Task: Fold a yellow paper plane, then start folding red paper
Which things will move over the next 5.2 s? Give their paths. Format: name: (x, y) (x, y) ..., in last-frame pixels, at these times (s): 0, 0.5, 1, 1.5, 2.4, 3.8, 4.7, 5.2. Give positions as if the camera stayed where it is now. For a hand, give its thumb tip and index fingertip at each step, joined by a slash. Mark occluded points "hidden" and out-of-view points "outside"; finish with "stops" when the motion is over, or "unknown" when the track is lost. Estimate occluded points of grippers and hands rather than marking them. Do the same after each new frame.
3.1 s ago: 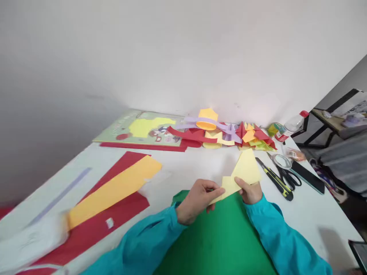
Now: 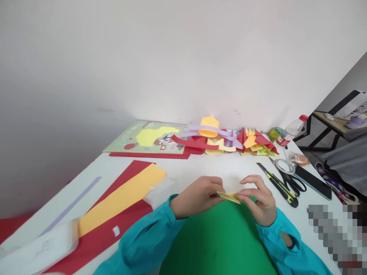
yellow paper plane: (229, 197) (230, 196) (233, 202) (233, 211) (235, 218) (232, 216) (232, 218) (234, 214)
left hand: (228, 197)/(226, 204) (231, 197)/(230, 203) (229, 191)/(227, 204) (233, 198)/(225, 212) (237, 196)/(226, 208) (227, 174)/(228, 182) (224, 172)/(227, 180) (236, 189)/(225, 199)
right hand: (240, 196)/(235, 195) (238, 199)/(233, 198) (239, 195)/(233, 193) (237, 198)/(232, 198) (234, 200)/(238, 205) (230, 198)/(233, 202) (230, 198)/(234, 203) (234, 192)/(238, 198)

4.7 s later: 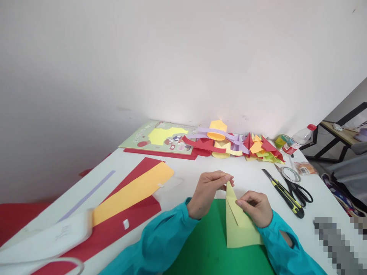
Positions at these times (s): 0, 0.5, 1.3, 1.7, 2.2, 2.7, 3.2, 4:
yellow paper plane: (238, 222) (240, 218) (241, 213) (242, 219) (242, 217) (243, 212) (245, 209) (248, 204)
left hand: (232, 175)/(234, 183) (243, 193)/(232, 202) (244, 195)/(234, 206) (239, 187)/(230, 204) (241, 190)/(230, 206) (242, 193)/(231, 204) (243, 192)/(232, 203) (243, 197)/(233, 207)
right hand: (236, 202)/(239, 207) (240, 196)/(243, 203) (242, 194)/(245, 200) (242, 193)/(245, 201) (244, 191)/(246, 199) (246, 189)/(247, 197) (250, 186)/(250, 195) (255, 182)/(255, 189)

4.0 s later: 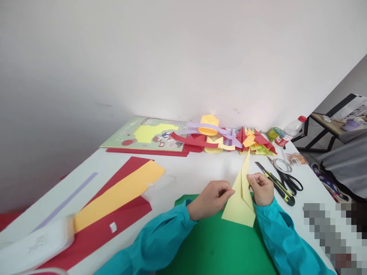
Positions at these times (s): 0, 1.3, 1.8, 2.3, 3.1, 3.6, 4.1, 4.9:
yellow paper plane: (241, 197) (247, 188) (246, 188) (239, 196) (231, 205) (229, 203) (232, 203) (230, 207)
left hand: (236, 191)/(226, 201) (233, 194)/(228, 199) (231, 192)/(221, 197) (232, 191)/(226, 197) (233, 185)/(224, 194) (228, 184)/(219, 192) (229, 187)/(219, 194) (228, 183)/(219, 191)
right hand: (248, 175)/(248, 182) (258, 169)/(256, 175) (257, 170)/(256, 175) (246, 175)/(246, 182) (237, 185)/(237, 189) (237, 185)/(238, 189) (238, 184)/(238, 187) (234, 190)/(235, 194)

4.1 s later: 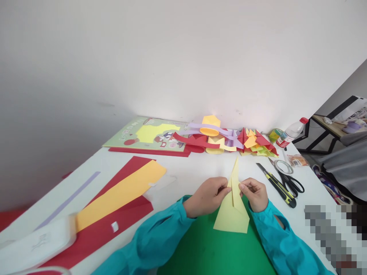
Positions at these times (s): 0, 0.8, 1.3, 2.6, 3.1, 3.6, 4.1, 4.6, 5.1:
yellow paper plane: (233, 204) (231, 208) (231, 210) (232, 211) (232, 212) (232, 209) (225, 196) (221, 181) (221, 179)
left hand: (230, 188)/(221, 195) (230, 183)/(220, 192) (234, 187)/(228, 196) (235, 192)/(230, 199) (236, 189)/(230, 200) unknown
right hand: (240, 185)/(239, 188) (235, 191)/(236, 195) (237, 189)/(236, 194) (235, 193)/(237, 203) (237, 192)/(238, 204) (231, 195)/(239, 202) (230, 197)/(231, 199) (235, 189)/(236, 190) (237, 188)/(239, 189)

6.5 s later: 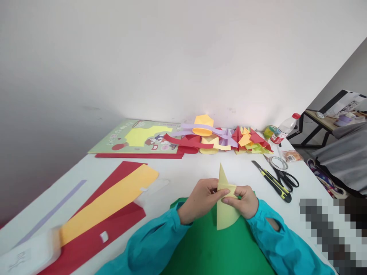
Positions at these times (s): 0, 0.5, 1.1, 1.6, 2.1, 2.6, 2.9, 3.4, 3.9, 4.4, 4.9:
yellow paper plane: (225, 202) (223, 205) (223, 200) (218, 190) (215, 184) (214, 184) (213, 183) (217, 207) (223, 213) (226, 215) (232, 215)
left hand: (230, 192)/(229, 198) (228, 197)/(228, 200) (228, 191)/(228, 190) (218, 179)/(220, 174) (213, 175)/(215, 168) (213, 174)/(214, 168) (213, 173)/(213, 169) (224, 194)/(222, 196) (229, 201)/(226, 204) (231, 199)/(233, 191) (228, 200)/(229, 198)
right hand: (222, 201)/(228, 206) (220, 206)/(221, 205) (222, 202)/(228, 205) (227, 192)/(231, 199) (230, 188)/(230, 190) (234, 186)/(231, 188) (233, 184)/(231, 190) (228, 192)/(228, 187) (224, 194)/(225, 192) (225, 196)/(227, 192) (231, 197)/(230, 192)

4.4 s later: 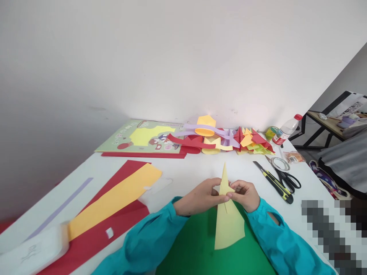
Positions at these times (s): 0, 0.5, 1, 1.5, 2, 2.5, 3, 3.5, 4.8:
yellow paper plane: (228, 215) (234, 214) (233, 214) (224, 217) (223, 210) (229, 186) (236, 174) (235, 175) (223, 205)
left hand: (233, 199)/(235, 191) (230, 199)/(231, 197) (231, 197)/(226, 198) (227, 195)/(221, 185) (224, 191)/(218, 190) (220, 186)/(224, 192) (217, 178)/(224, 183) (224, 186)/(230, 185) (219, 231)/(221, 216)
right hand: (227, 195)/(229, 192) (233, 197)/(232, 192) (232, 197)/(233, 192) (235, 196)/(233, 187) (233, 194)/(234, 189) (241, 191)/(235, 189) (241, 198)/(233, 193) (239, 198)/(229, 193) (221, 205)/(217, 189)

